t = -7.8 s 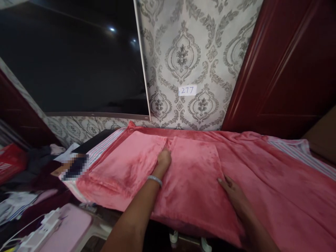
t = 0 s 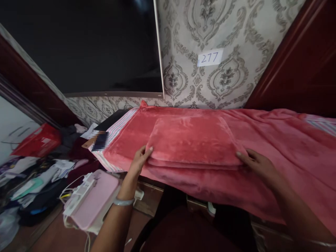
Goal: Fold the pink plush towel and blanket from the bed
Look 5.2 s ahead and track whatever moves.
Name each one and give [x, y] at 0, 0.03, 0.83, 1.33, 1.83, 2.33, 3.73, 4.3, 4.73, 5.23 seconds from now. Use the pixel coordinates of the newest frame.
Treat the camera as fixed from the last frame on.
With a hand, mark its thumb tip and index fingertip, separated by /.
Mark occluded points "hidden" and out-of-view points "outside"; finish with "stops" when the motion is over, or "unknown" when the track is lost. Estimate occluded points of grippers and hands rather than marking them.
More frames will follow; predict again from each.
left hand: [154, 148]/[153, 149] [154, 148]/[153, 150] [156, 155]/[150, 157] [153, 158]/[149, 158] [152, 153]/[150, 160] [146, 143]/[143, 142] [167, 122]/[163, 121] [170, 118]/[167, 121] [176, 121]/[173, 120] [181, 119]/[177, 119]

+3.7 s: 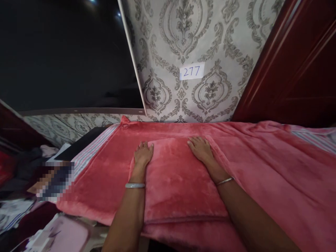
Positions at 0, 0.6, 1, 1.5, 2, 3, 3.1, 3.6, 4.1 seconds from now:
left hand: [151, 145]/[147, 143] [155, 142]/[152, 143] [162, 144]/[159, 141] [168, 142]/[163, 141] [197, 153]/[190, 143] [157, 149]/[151, 144] [168, 151]/[162, 144] [202, 181]/[195, 164] [149, 194]/[142, 177]
right hand: [189, 142]/[188, 139] [192, 137]/[191, 135] [198, 140]/[195, 139] [198, 141]/[196, 138] [199, 142]/[195, 138] [200, 141]/[198, 138] [201, 144]/[198, 141] [204, 165]/[200, 154] [204, 165]/[200, 154]

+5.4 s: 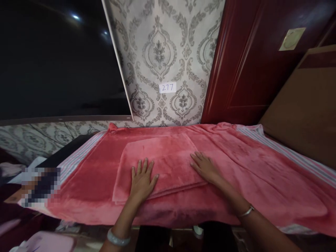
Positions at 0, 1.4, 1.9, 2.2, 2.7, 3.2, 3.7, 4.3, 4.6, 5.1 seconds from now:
folded pink plush towel: [160, 165] [160, 165] [160, 165] [164, 165] [162, 151] [170, 175] [168, 181] [168, 181] [167, 181] [170, 180]
left hand: [155, 174]/[152, 162] [142, 149]/[139, 145] [130, 203]/[131, 184] [125, 199]/[130, 184] [106, 161]/[108, 150] [123, 136]/[126, 135] [159, 153]/[157, 147] [138, 152]/[137, 150] [137, 151]/[136, 150] [139, 147]/[135, 148]
right hand: [191, 162]/[190, 154] [181, 140]/[183, 136] [204, 179]/[198, 164] [205, 179]/[196, 166] [215, 144]/[209, 135] [201, 127]/[199, 121] [165, 149]/[165, 146] [184, 144]/[184, 147] [188, 142]/[187, 146] [190, 139]/[191, 142]

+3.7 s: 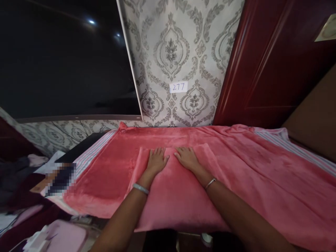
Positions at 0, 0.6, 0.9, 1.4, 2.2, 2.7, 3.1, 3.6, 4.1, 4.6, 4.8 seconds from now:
folded pink plush towel: [177, 183] [177, 183] [176, 184] [180, 184] [172, 165] stops
left hand: [168, 155]/[166, 148] [147, 152]/[145, 150] [146, 151]/[145, 150] [148, 148]/[144, 149] [123, 189]/[127, 183] [154, 176]/[153, 160] [160, 168]/[157, 155] [153, 147]/[151, 142] [152, 146]/[149, 142] [159, 152]/[156, 146] [173, 176]/[171, 162]
right hand: [175, 151]/[174, 147] [194, 147]/[195, 149] [199, 145]/[198, 148] [202, 141]/[203, 144] [223, 179]/[213, 173] [195, 163]/[193, 151] [183, 161]/[183, 151] [181, 142]/[183, 136] [184, 143]/[185, 140] [184, 149]/[184, 143] [182, 174]/[181, 162]

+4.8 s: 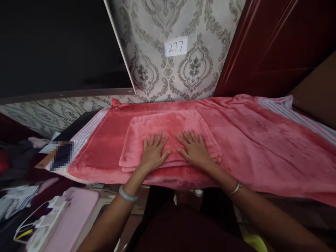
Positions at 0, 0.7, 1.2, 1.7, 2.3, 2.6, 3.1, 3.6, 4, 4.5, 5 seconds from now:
folded pink plush towel: [169, 139] [169, 139] [169, 139] [169, 139] [169, 139] [169, 139] [169, 139] [166, 140] [169, 146] [174, 146] [170, 149]
left hand: [168, 148]/[166, 135] [145, 158]/[141, 146] [174, 158]/[171, 143] [164, 163]/[165, 150] [148, 149]/[144, 138] [146, 149]/[143, 139] [132, 167]/[132, 153] [126, 166]/[130, 154] [115, 166]/[119, 154] [93, 87]/[97, 84] [148, 116]/[146, 112]
right hand: [177, 146]/[176, 135] [178, 148]/[177, 138] [191, 145]/[188, 135] [192, 148]/[189, 139] [175, 151]/[173, 139] [201, 154]/[201, 142] [212, 160]/[208, 142] [212, 157]/[205, 144] [226, 155]/[217, 148] [253, 63]/[245, 63] [186, 111]/[185, 107]

